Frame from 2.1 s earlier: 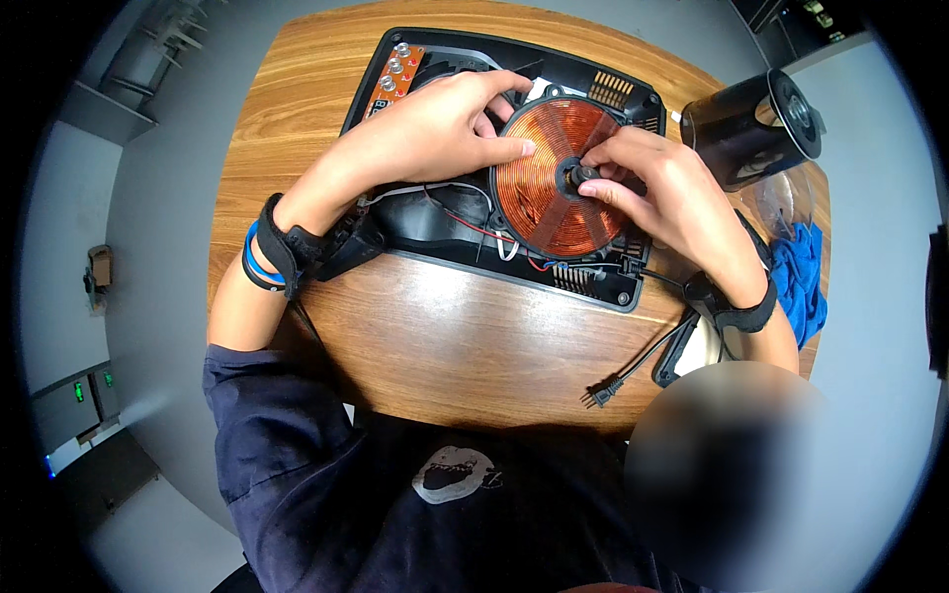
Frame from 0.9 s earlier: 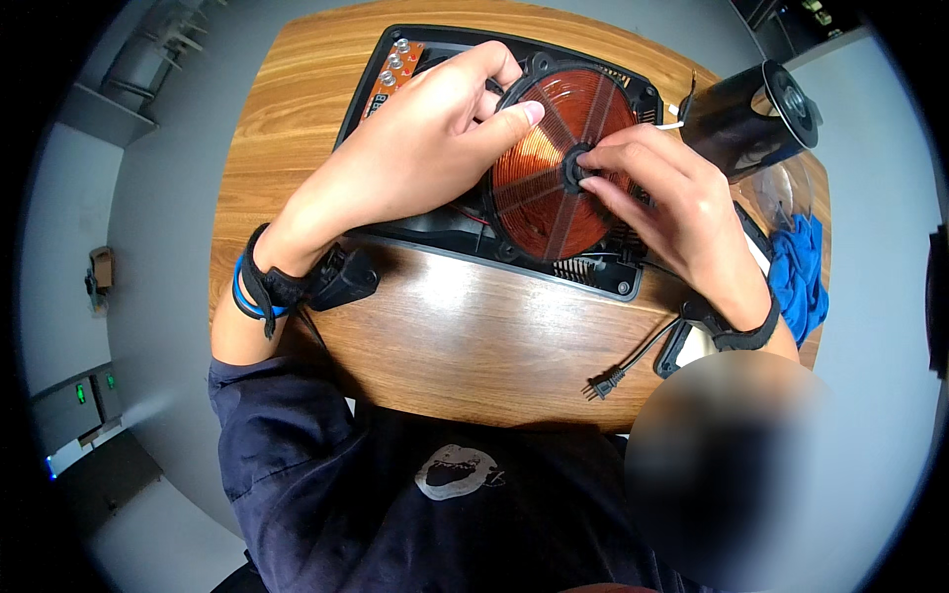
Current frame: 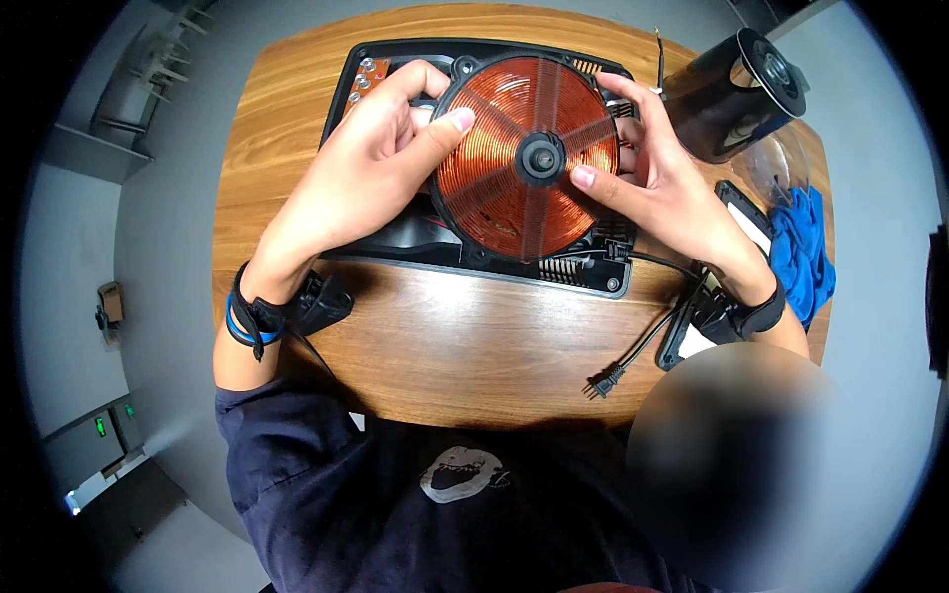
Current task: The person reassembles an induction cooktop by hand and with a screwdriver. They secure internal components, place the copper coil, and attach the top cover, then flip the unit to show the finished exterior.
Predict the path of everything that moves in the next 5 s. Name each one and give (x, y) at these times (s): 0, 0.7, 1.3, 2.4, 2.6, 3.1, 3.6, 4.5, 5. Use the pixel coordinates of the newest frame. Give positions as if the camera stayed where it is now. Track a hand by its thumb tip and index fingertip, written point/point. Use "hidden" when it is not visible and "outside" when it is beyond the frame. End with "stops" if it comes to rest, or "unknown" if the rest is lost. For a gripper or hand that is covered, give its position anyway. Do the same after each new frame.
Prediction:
round copper induction coil: (534, 157) (543, 165) (573, 164) (568, 152) (572, 154) (575, 161) (548, 145) (544, 158) (543, 167)
left hand: (462, 120)/(457, 117) (471, 140)/(470, 128) (464, 175)/(499, 100) (415, 258)/(441, 215) (415, 259)/(441, 213) (417, 261)/(444, 212) (417, 264)/(444, 212) (414, 267)/(444, 210) (428, 253)/(432, 220)
right hand: (571, 175)/(591, 81) (563, 167)/(575, 76) (620, 121)/(599, 81) (611, 122)/(600, 89) (616, 121)/(602, 87) (617, 127)/(602, 92) (593, 131)/(591, 92) (603, 150)/(598, 102) (597, 182)/(609, 127)

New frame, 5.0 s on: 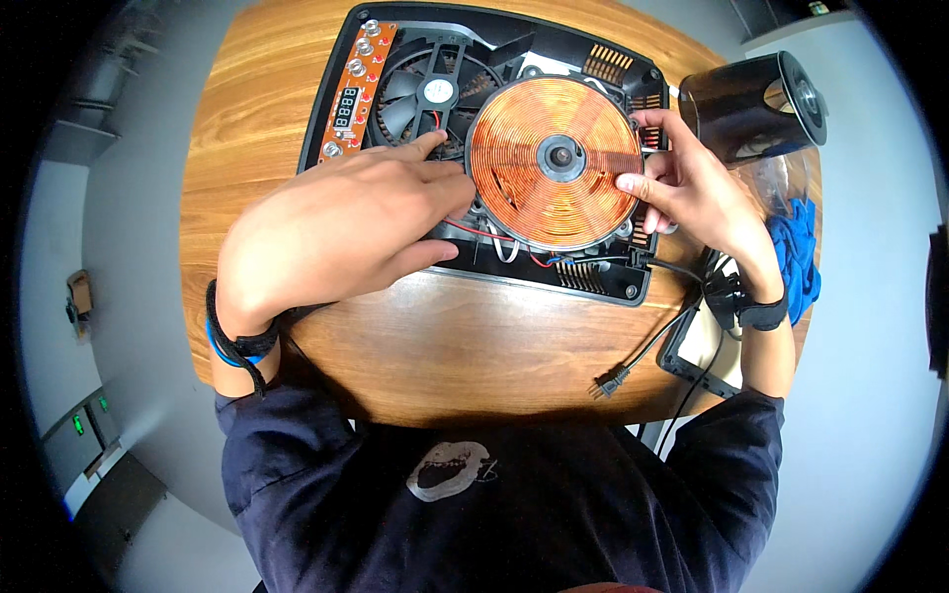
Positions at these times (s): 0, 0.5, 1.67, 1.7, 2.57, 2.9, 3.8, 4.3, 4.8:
left hand: (440, 250)/(445, 213) (447, 225)/(444, 199) (462, 233)/(545, 113) (465, 234)/(554, 114) (482, 228)/(568, 142) (477, 220)/(565, 138) (487, 217)/(567, 135) (487, 231)/(567, 143) (479, 212)/(546, 121)
right hand: (618, 181)/(629, 124) (608, 230)/(610, 110) (672, 172)/(668, 123) (674, 168)/(671, 120) (671, 196)/(672, 173) (647, 178)/(646, 142) (622, 220)/(605, 110) (625, 225)/(607, 104) (619, 216)/(597, 106)

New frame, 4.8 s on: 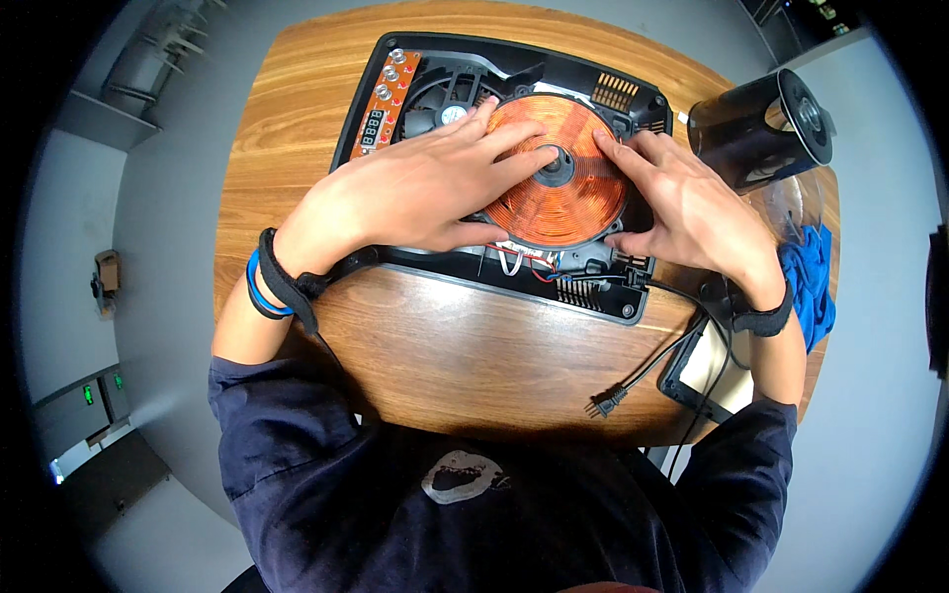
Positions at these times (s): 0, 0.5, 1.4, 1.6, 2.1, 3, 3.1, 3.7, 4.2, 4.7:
left hand: (489, 230)/(553, 146) (474, 215)/(544, 124) (476, 206)/(560, 135) (476, 206)/(558, 155) (494, 216)/(568, 168) (542, 239)/(598, 207) (539, 238)/(594, 206) (543, 242)/(595, 207) (542, 237)/(595, 208) (532, 233)/(594, 208)
right hand: (625, 239)/(605, 132) (619, 222)/(597, 125) (622, 193)/(601, 126) (627, 188)/(604, 124) (623, 194)/(603, 131) (775, 226)/(776, 220) (794, 210)/(793, 199) (781, 199)/(782, 191) (794, 195)/(793, 198) (798, 220)/(797, 212)

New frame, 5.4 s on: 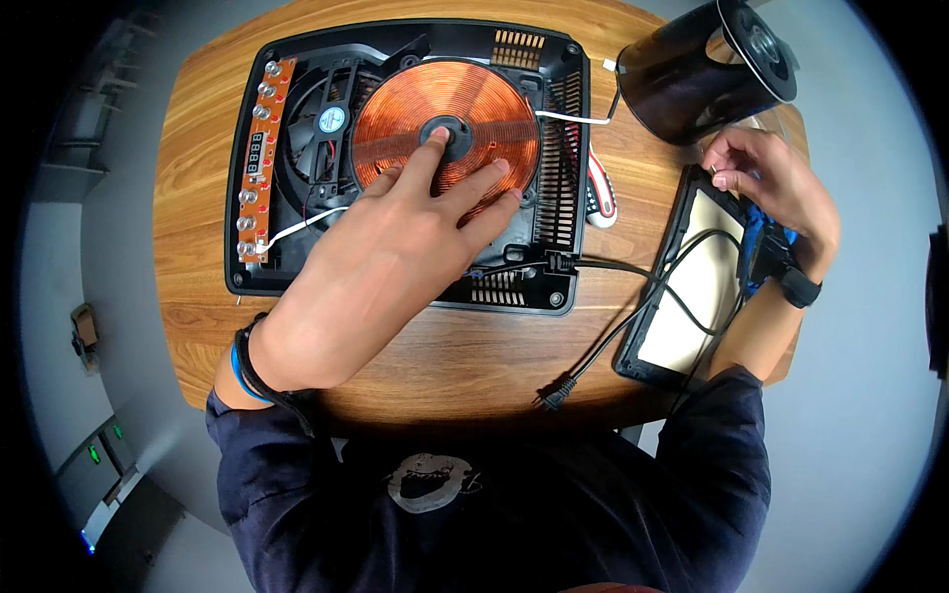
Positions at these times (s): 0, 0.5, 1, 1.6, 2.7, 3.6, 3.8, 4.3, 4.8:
right hand: (712, 181)/(713, 165) (744, 166)/(742, 161) (741, 149)/(737, 131) (736, 144)/(735, 137) (746, 144)/(747, 146) (749, 159)/(751, 148) (748, 170)/(749, 159) (749, 157)/(746, 149) (746, 151)/(746, 151)

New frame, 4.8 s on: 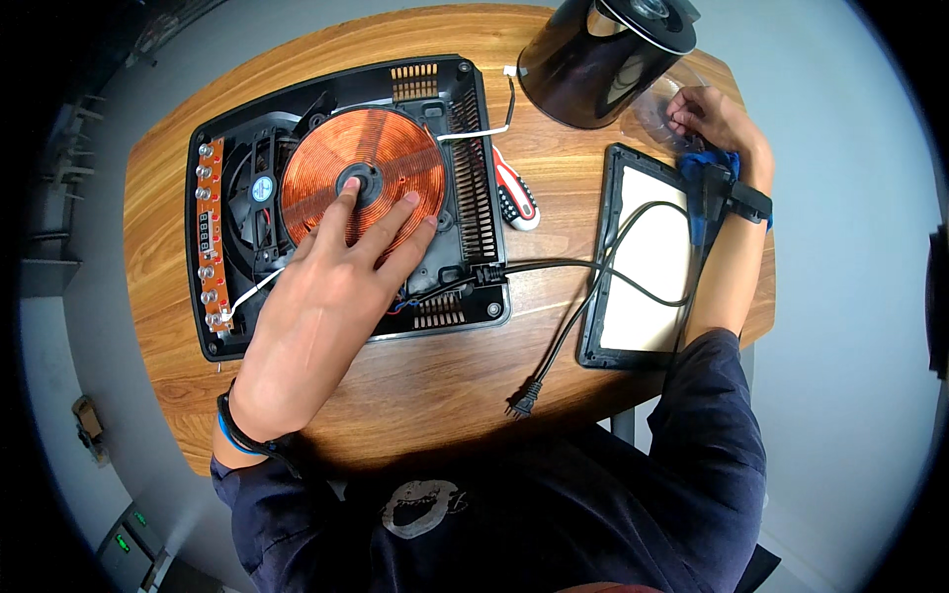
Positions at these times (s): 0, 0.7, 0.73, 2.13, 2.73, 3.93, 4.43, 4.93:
red and white handled screwdriver: (506, 176) (506, 176) (506, 176) hidden (514, 189) (580, 124) (585, 116) (560, 119)
small metal screw: hidden hidden hidden (450, 243) hidden (371, 222) (375, 215) (388, 203)
left hand: (358, 278)/(415, 216) (359, 276)/(418, 215) (359, 276)/(418, 215) (435, 246)/(436, 214) (392, 231)/(398, 212) (363, 233)/(364, 208) (370, 223)/(366, 200) (375, 216)/(375, 193)
right hand: (674, 115)/(674, 116) (682, 125)/(685, 118) (683, 125)/(686, 118) (466, 255)/(482, 230) (518, 196)/(515, 158) (612, 149)/(618, 130) (613, 133)/(633, 116) (590, 151)/(591, 110)

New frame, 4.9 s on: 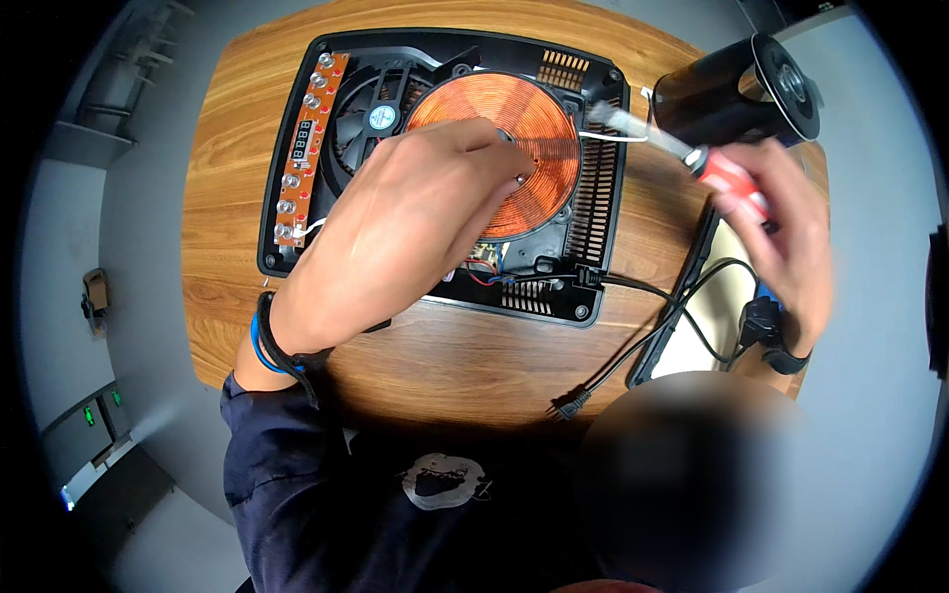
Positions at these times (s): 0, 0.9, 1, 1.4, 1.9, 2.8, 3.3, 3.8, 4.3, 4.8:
red and white handled screwdriver: (697, 160) (627, 200) (628, 196) (623, 202) (634, 190) (630, 199) (631, 200) (638, 192) (675, 213) (663, 221)
small metal screw: (522, 179) (521, 189) (517, 186) (524, 197) (521, 177) (523, 189) (526, 195) (530, 184) (577, 202) (565, 215)
left hand: (505, 187)/(510, 165) (513, 192)/(513, 173) (512, 190)/(512, 171) (517, 198)/(515, 180) (504, 184)/(515, 161) (506, 193)/(524, 154) (505, 201)/(524, 164) (506, 221)/(528, 161) (454, 224)/(527, 193) (458, 218)/(527, 187)
right hand: (710, 197)/(720, 160) (659, 233)/(667, 187) (661, 234)/(670, 187) (654, 234)/(662, 187) (658, 220)/(671, 184) (657, 224)/(669, 187) (657, 228)/(667, 187) (667, 222)/(674, 180) (705, 238)/(717, 201) (700, 242)/(714, 214)

